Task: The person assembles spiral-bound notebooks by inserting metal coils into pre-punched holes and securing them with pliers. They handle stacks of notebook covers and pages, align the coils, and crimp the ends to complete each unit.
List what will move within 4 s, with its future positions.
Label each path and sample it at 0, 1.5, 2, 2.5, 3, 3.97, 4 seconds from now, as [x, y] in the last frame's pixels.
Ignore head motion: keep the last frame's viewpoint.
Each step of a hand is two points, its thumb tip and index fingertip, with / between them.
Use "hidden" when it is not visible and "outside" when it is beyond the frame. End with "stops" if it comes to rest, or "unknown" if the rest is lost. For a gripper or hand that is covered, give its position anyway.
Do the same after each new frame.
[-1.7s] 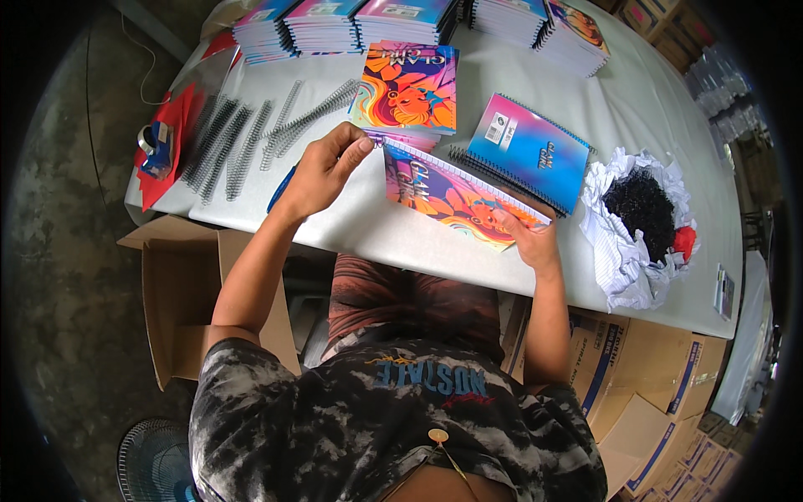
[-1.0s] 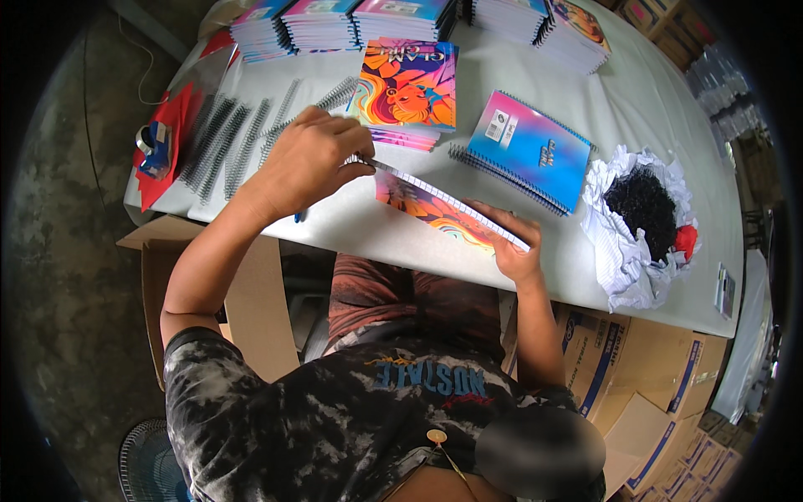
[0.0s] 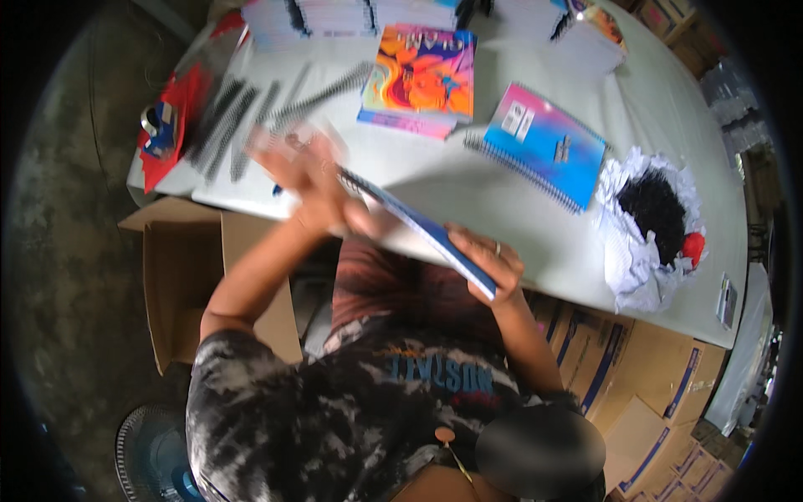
Glam Girl notebook: [420, 228] [414, 222] [407, 187] [484, 218] [488, 225] [546, 134] [547, 134]
metal spiral coil: [345, 176] [409, 216] [385, 167] [524, 183] [537, 201] [537, 166] [537, 167]
left hand: [369, 231]/[315, 139] [407, 259]/[393, 160] [437, 287]/[466, 233] [479, 217]/[485, 178] [495, 168]/[504, 160] [418, 119]/[431, 90] [416, 126]/[428, 100]
right hand: [456, 255]/[459, 230] [442, 237]/[442, 209] [444, 237]/[448, 203] [502, 236]/[530, 172] [513, 200]/[533, 190] [543, 174]/[563, 156] [526, 179]/[544, 157]

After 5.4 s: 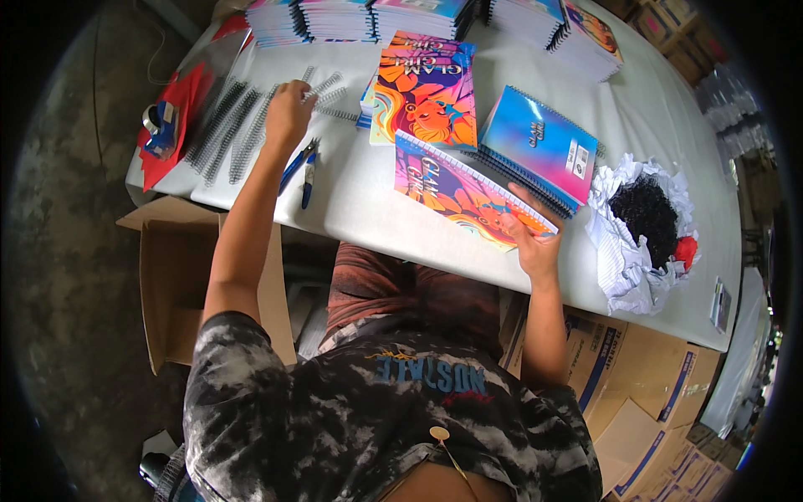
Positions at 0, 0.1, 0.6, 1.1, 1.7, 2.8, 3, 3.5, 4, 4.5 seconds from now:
Glam Girl notebook: [467, 195] [467, 193] [465, 191] [465, 195] [465, 202] [458, 209] stops
metal spiral coil: [305, 80] [305, 63] [382, 133] [376, 131] [378, 135] [384, 146] [378, 142] [379, 142] [385, 143] [373, 138]
left hand: [319, 88]/[308, 81] [321, 77]/[311, 73] [385, 135]/[384, 146] [392, 133]/[394, 121] [389, 139]/[396, 123] [388, 152]/[392, 146] [393, 151]/[394, 140] [393, 153]/[394, 140] [389, 142]/[388, 142] [387, 150]/[393, 137]
right hand: [508, 215]/[511, 191] [507, 218]/[511, 194] [505, 217]/[511, 194] [505, 220]/[507, 199] [499, 228]/[496, 208] stops

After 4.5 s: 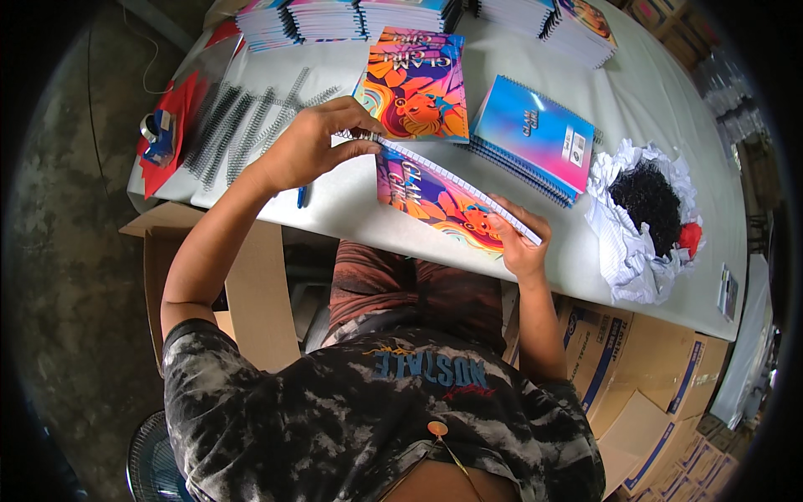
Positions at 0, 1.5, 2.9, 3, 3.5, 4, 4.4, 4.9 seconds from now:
Glam Girl notebook: [447, 198] [462, 188] [444, 204] [428, 209] [418, 216] [416, 233] [414, 228] [413, 208]
metal spiral coil: [358, 134] [383, 137] [354, 134] [331, 146] [299, 146] [324, 159] [336, 173] [361, 161]
left hand: [372, 146]/[378, 132] [380, 134]/[376, 144] [397, 231]/[396, 164] [372, 204]/[335, 128] [390, 251]/[364, 172] [401, 275]/[385, 196] [396, 265]/[397, 220] [414, 303]/[426, 242]
right hand: [490, 217]/[489, 197] [507, 214]/[509, 195] [487, 222]/[478, 202] [472, 232]/[466, 210] [454, 243]/[447, 218] [436, 246]/[434, 222] [435, 238]/[430, 215] [428, 235]/[424, 208]

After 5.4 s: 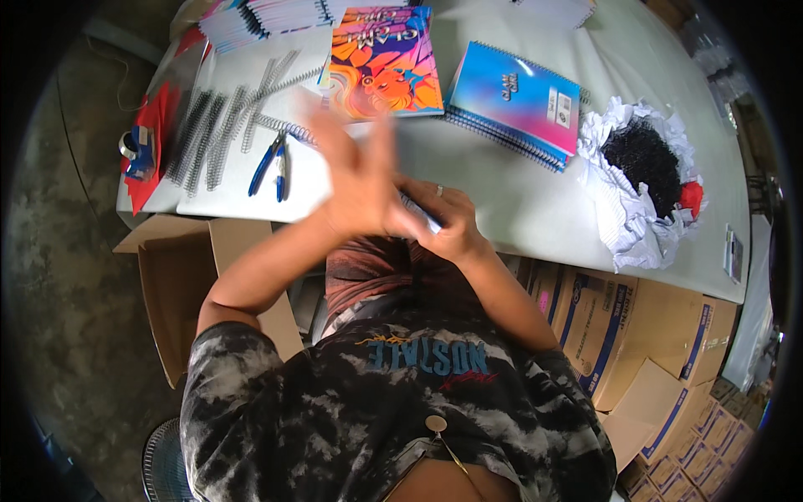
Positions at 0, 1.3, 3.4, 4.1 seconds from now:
Glam Girl notebook: [408, 203] [466, 202] [517, 87] [517, 87]
Glam Girl notebook: [384, 70] [384, 70] [430, 133] [428, 167]
metal spiral coil: [307, 136] [455, 162] hidden hidden
left hand: [426, 247]/[406, 156] [426, 195]/[420, 182] [416, 203]/[415, 158] [288, 79]/[282, 73]
right hand: [405, 209]/[397, 176] [433, 173]/[435, 144] [449, 159]/[459, 137] [466, 183]/[465, 156]

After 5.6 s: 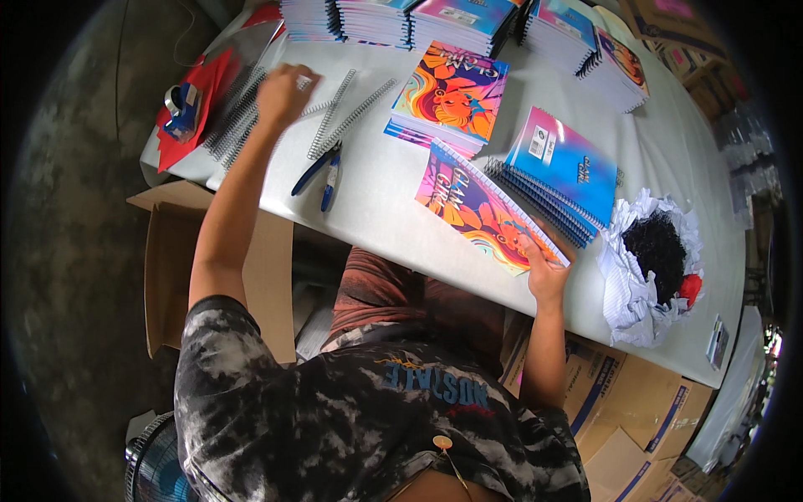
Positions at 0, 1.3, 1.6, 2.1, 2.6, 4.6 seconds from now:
Glam Girl notebook: [483, 211] [483, 217] [477, 220] [470, 225] [448, 233] [430, 226]
metal spiral coil: [301, 84] [392, 133] [405, 151] [389, 151] [348, 146] [377, 184]
left hand: [318, 80]/[308, 73] [405, 146]/[402, 134] [406, 169]/[419, 146] [395, 166]/[412, 149] [411, 247]/[393, 180] [422, 311]/[445, 255]
right hand: [524, 236]/[531, 213] [519, 246]/[523, 224] [512, 245]/[513, 225] [500, 250]/[503, 229] [489, 259]/[487, 238] [442, 257]/[446, 229]

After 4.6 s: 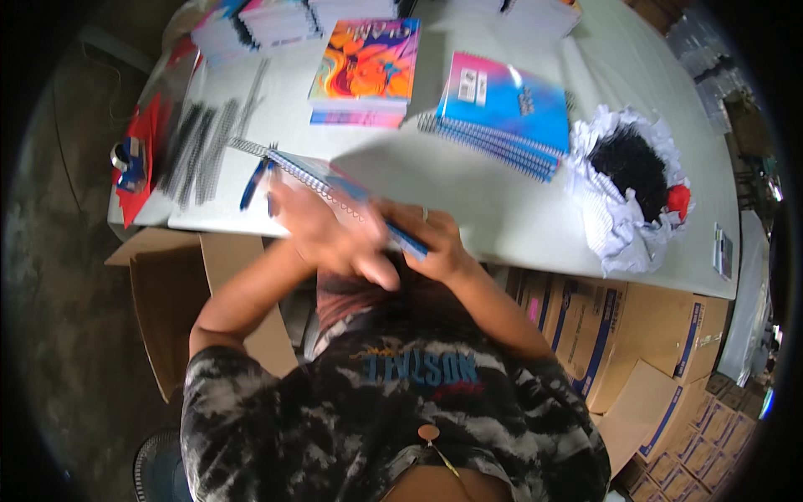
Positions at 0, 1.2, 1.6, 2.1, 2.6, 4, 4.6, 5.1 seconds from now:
Glam Girl notebook: [364, 203] [429, 223] [425, 222] [512, 96] stops
Glam Girl notebook: [366, 60] [366, 60] [366, 60] [366, 60] [366, 60] [428, 171] [428, 161] [427, 157]
metal spiral coil: [307, 178] [435, 154] [453, 178] [508, 61] hidden hidden hidden hidden
metal spiral coil: hidden hidden hidden hidden hidden [220, 128] [221, 107] [327, 112]
left hand: [390, 289]/[392, 228] [395, 151]/[403, 141] [406, 156]/[406, 152] [458, 72]/[438, 64] [449, 90]/[438, 85] [364, 165]/[356, 124] [223, 84]/[231, 84] [326, 105]/[332, 124]
right hand: [388, 231]/[378, 202] [427, 160]/[428, 158] [425, 174]/[440, 161] [577, 144]/[572, 131] [547, 130]/[563, 129] [465, 185]/[465, 159] [472, 176]/[472, 153] [470, 172]/[467, 152]

